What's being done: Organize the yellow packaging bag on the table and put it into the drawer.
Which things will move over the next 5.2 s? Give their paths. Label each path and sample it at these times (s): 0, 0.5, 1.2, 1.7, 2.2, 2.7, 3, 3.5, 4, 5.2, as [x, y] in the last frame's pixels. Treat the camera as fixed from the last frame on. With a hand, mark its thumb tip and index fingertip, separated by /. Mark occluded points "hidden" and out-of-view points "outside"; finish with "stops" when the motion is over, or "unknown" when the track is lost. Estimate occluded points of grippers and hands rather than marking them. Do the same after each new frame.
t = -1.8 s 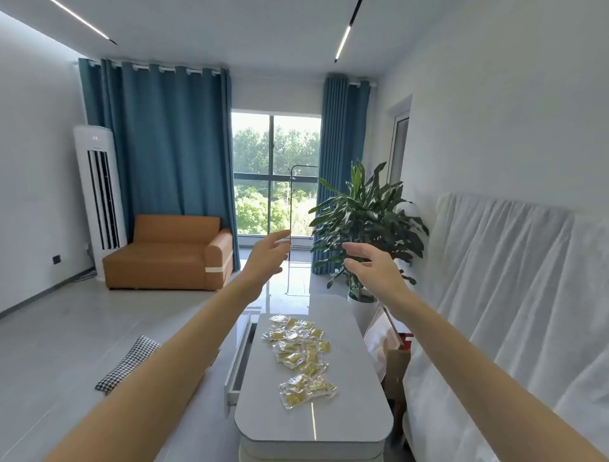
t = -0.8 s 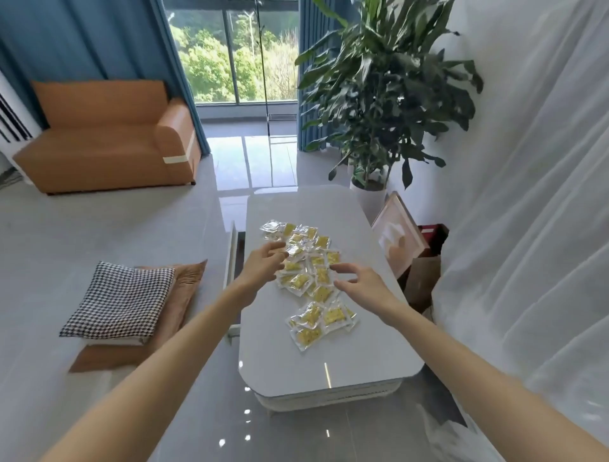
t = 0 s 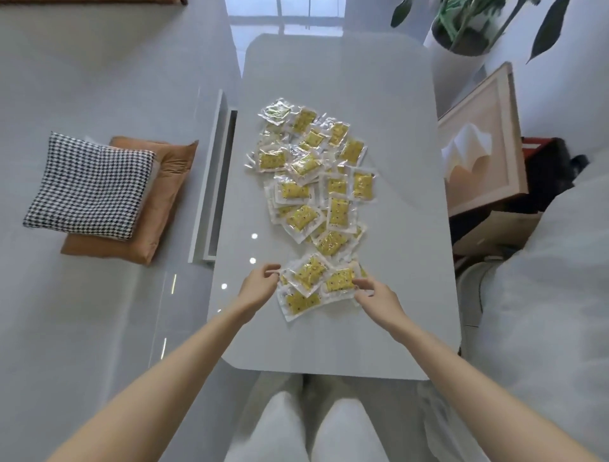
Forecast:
yellow packet bunch: [309, 273] [311, 272] [306, 273] [303, 303] [308, 309] [312, 309] [302, 297] [243, 283] [82, 301] [86, 81]
yellow packet bunch: [340, 280] [339, 278] [338, 278] [339, 296] [344, 306] [352, 316] [353, 304] [315, 285] [172, 306] [109, 102]
left hand: [275, 276]/[281, 266] [303, 264]/[295, 252] [312, 276]/[301, 262] [299, 305]/[296, 295] [307, 311]/[299, 300] [311, 315]/[304, 303] [310, 296]/[296, 291] [245, 283]/[231, 274] [59, 308]/[54, 292] [54, 74]/[67, 56]
right hand: [359, 292]/[353, 278] [336, 279]/[351, 262] [330, 281]/[354, 257] [340, 301]/[339, 276] [349, 321]/[340, 288] [348, 305]/[357, 310] [354, 288]/[363, 299] [319, 270]/[314, 269] [167, 294]/[164, 295] [83, 83]/[101, 86]

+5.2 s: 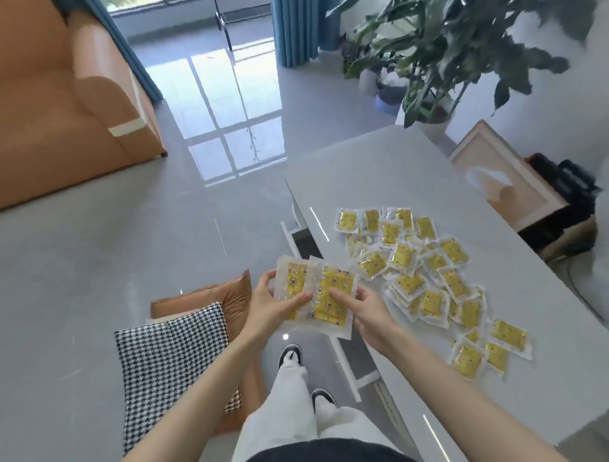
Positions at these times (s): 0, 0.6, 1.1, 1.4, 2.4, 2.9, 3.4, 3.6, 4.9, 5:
white table drawer: [344, 338] [344, 338] [344, 338] [344, 338] [319, 293] [307, 301] stops
yellow packet bunch: [296, 286] [346, 262] [379, 296] [379, 290] [338, 293] [315, 302] [310, 280] [309, 269] [307, 249] [307, 249]
yellow packet bunch: [334, 296] [370, 280] [397, 322] [392, 310] [343, 308] [324, 316] [318, 293] [316, 281] [314, 262] [314, 261]
left hand: [312, 299]/[287, 274] [356, 273]/[345, 260] [392, 286]/[381, 291] [371, 258]/[366, 281] [315, 285]/[311, 287] [293, 291]/[292, 297] [303, 280]/[305, 280] [303, 268]/[303, 267] [298, 257]/[298, 258] [298, 257]/[298, 258]
right hand: [329, 294]/[328, 287] [364, 277]/[378, 276] [389, 316]/[394, 316] [385, 309]/[390, 308] [341, 306]/[347, 308] [321, 314]/[327, 315] [315, 290]/[321, 293] [313, 280]/[319, 282] [310, 272]/[321, 270] [310, 272]/[321, 269]

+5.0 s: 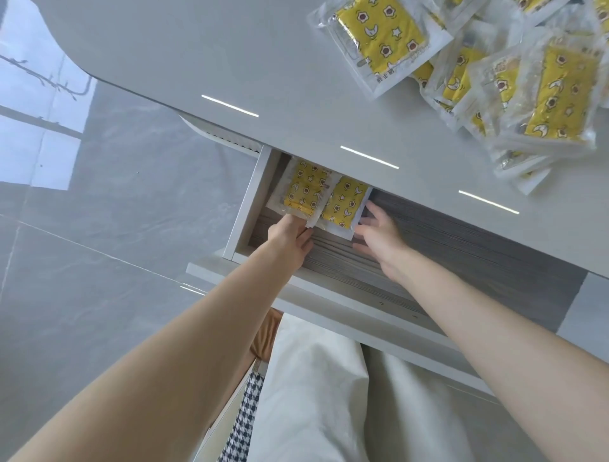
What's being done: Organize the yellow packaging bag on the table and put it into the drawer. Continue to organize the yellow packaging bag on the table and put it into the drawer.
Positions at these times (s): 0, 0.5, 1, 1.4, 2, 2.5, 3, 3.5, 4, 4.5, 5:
yellow packet bunch: [304, 189] [309, 203] stops
yellow packet bunch: [344, 203] [344, 216] stops
left hand: [306, 223]/[302, 218] [316, 229]/[315, 225] outside unknown
right hand: [355, 228]/[362, 200] [376, 253]/[366, 235] outside unknown

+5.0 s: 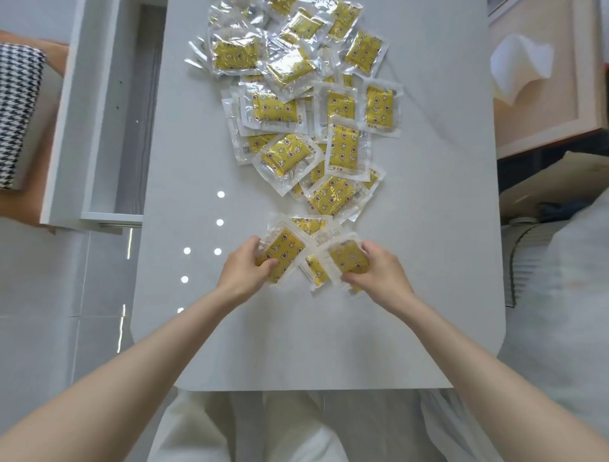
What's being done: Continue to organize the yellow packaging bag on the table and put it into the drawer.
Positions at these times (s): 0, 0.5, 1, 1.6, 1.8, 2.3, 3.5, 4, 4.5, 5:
yellow packet in clear wrapper: [282, 252] [251, 254] [258, 257] [223, 231] [144, 200] hidden hidden outside outside [141, 23]
yellow packet bunch: [347, 258] [319, 260] [326, 270] [339, 238] [315, 228] outside outside outside outside [134, 75]
left hand: [275, 257]/[263, 256] [245, 258]/[237, 259] [252, 265]/[246, 263] [207, 246]/[203, 241] [91, 223]/[97, 225] unknown
right hand: [342, 275]/[349, 258] [337, 264]/[320, 238] [324, 292]/[339, 260] [298, 264]/[317, 241] [245, 266]/[282, 221] unknown

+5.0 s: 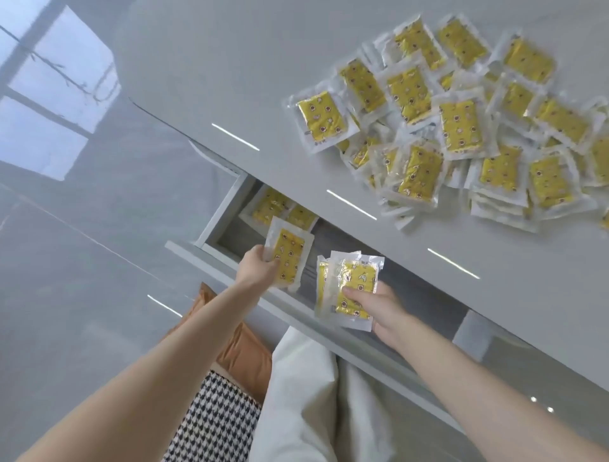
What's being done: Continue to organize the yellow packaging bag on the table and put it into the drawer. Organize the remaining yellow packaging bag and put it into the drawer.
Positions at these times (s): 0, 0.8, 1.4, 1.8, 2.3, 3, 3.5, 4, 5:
yellow packet in clear wrapper: [288, 254] [315, 238] stops
yellow packet bunch: [354, 289] [361, 264] [365, 267] [361, 265] [362, 264] [368, 272] stops
left hand: [274, 257]/[273, 251] [296, 246]/[301, 217] [303, 259]/[294, 234] [298, 267]/[294, 240] [330, 268]/[330, 267] [336, 256]/[345, 248] [545, 206]/[570, 195] unknown
right hand: [339, 292]/[346, 284] [348, 263]/[360, 264] [378, 273]/[376, 269] [369, 283]/[379, 281] [366, 279]/[361, 280] [390, 289]/[383, 279] outside unknown

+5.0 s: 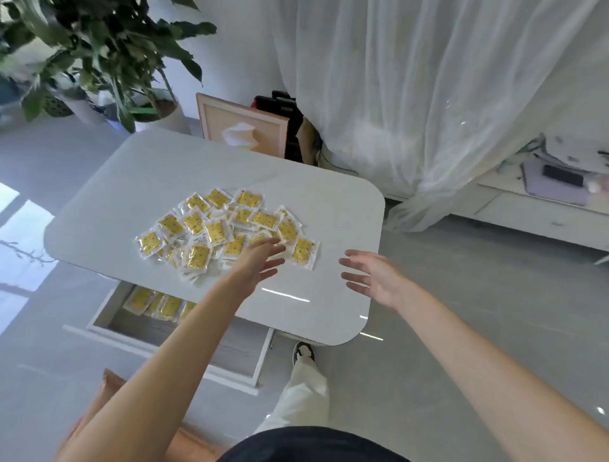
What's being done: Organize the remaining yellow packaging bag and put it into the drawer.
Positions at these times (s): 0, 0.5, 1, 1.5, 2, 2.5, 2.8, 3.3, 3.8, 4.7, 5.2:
yellow packet in clear wrapper: [303, 251] [303, 251] [303, 251] [303, 251] [306, 247] [305, 259] [278, 253] [268, 243] [277, 241] [307, 310] [291, 444]
yellow packet in clear wrapper: [287, 230] [287, 230] [287, 230] [287, 230] [287, 232] [294, 234] [291, 229] [292, 224] [294, 224] [316, 263] [302, 349]
yellow packet in clear wrapper: [260, 245] [260, 245] [260, 245] [260, 245] [260, 245] [260, 245] [260, 245] [256, 244] [269, 242] [304, 306] [288, 437]
left hand: [274, 248]/[281, 240] [274, 211]/[279, 207] [286, 217]/[283, 217] [292, 232]/[285, 232] [310, 246]/[290, 244] [307, 258]/[302, 262] [277, 248]/[275, 252] [269, 238]/[264, 246] [278, 239]/[278, 244] [307, 302]/[300, 303] [291, 447]/[281, 441]
right hand: [349, 260]/[344, 255] [342, 204]/[338, 202] [323, 191]/[317, 193] [301, 204]/[296, 205] [290, 235]/[285, 216] [299, 234]/[296, 223] [297, 227]/[297, 224] [291, 220]/[293, 218] [299, 226]/[297, 223] [324, 263]/[317, 263] [313, 350]/[301, 345]

